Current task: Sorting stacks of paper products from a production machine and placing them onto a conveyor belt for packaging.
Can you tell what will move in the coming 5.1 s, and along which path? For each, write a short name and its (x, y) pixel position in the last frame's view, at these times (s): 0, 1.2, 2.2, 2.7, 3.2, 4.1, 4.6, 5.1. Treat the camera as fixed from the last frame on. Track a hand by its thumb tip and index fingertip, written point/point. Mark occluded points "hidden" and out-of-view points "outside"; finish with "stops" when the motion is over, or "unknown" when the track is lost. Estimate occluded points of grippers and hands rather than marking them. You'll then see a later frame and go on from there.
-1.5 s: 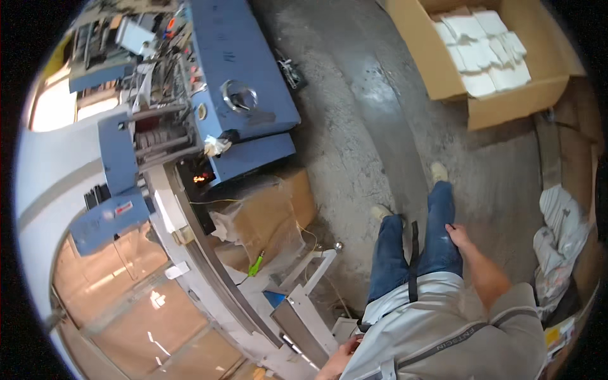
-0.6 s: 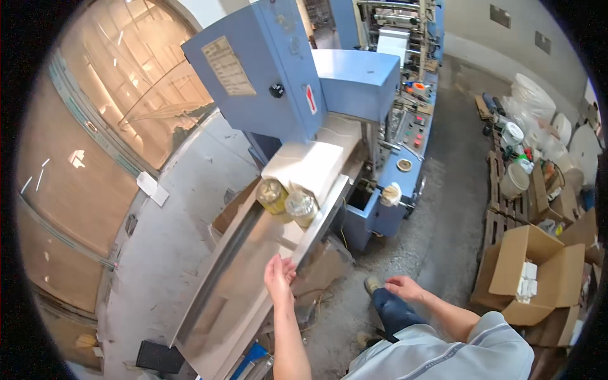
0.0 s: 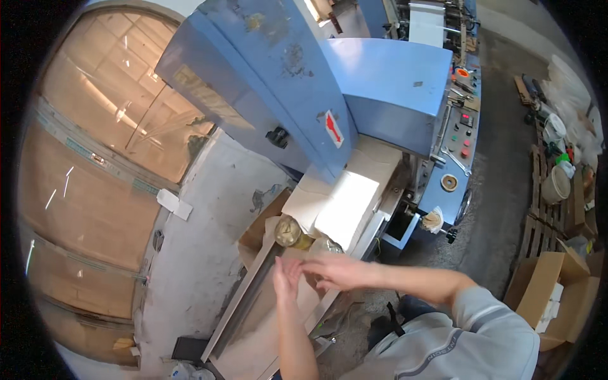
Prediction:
jar with silvery top: (327, 250) (422, 241) (361, 262) (343, 237) stops
plain white napkin stack: (339, 225) (338, 230) (317, 267) (277, 323) (347, 352) outside hidden hidden
left hand: (279, 258)/(286, 258) (358, 212)/(325, 223) (315, 282)/(307, 270) (279, 342)/(275, 322) (326, 361)/(341, 339) outside outside outside
right hand: (326, 287)/(311, 268) (437, 222)/(424, 223) (366, 260)/(360, 236) (348, 245)/(334, 222) (369, 319)/(355, 328) outside/(349, 377) (291, 333)/(293, 335) (288, 348)/(293, 347)

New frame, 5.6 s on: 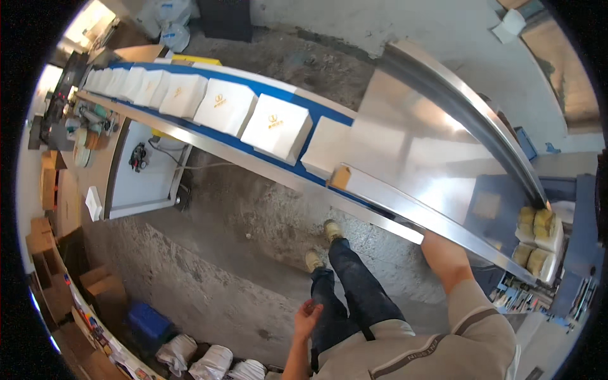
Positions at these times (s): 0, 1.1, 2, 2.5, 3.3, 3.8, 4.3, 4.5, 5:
yellowish jar with gold top: (543, 223) (542, 221) (530, 251) (537, 232) (547, 227) stops
white napkin stack with gold logo: (556, 229) (556, 229) (541, 219) (563, 209) (531, 266) (449, 324) (410, 342) (399, 337) (418, 219)
left hand: (323, 307)/(317, 301) (537, 241)/(531, 233) (547, 216)/(540, 195) (564, 202)/(562, 190) (531, 259)/(537, 231) (456, 316)/(441, 285) (412, 337)/(393, 312) (395, 336)/(374, 309) (306, 330)/(293, 317)
right hand: (376, 191)/(372, 189) (538, 221)/(553, 213) (533, 248)/(542, 237) (531, 241)/(547, 229) (544, 251)/(531, 241) (487, 302)/(463, 298) (436, 340)/(423, 324) (419, 337)/(410, 318) (451, 211)/(446, 203)

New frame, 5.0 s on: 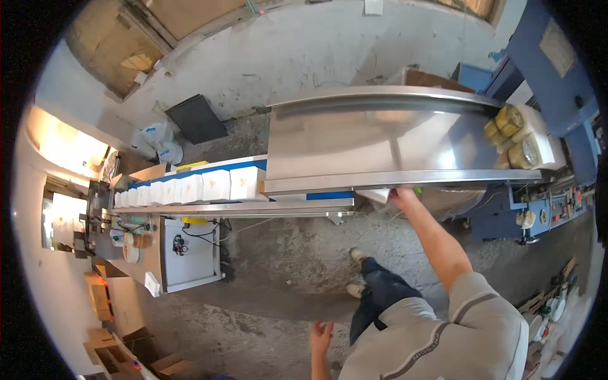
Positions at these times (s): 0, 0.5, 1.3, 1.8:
white napkin stack with gold logo: (374, 196) (360, 192) (340, 188) hidden
left hand: (335, 322)/(325, 318) (333, 322)/(326, 319) (299, 339)/(301, 337) (187, 356)/(191, 344)
right hand: (398, 175)/(394, 172) (384, 187)/(382, 184) (365, 230)/(364, 231) (194, 370)/(184, 361)

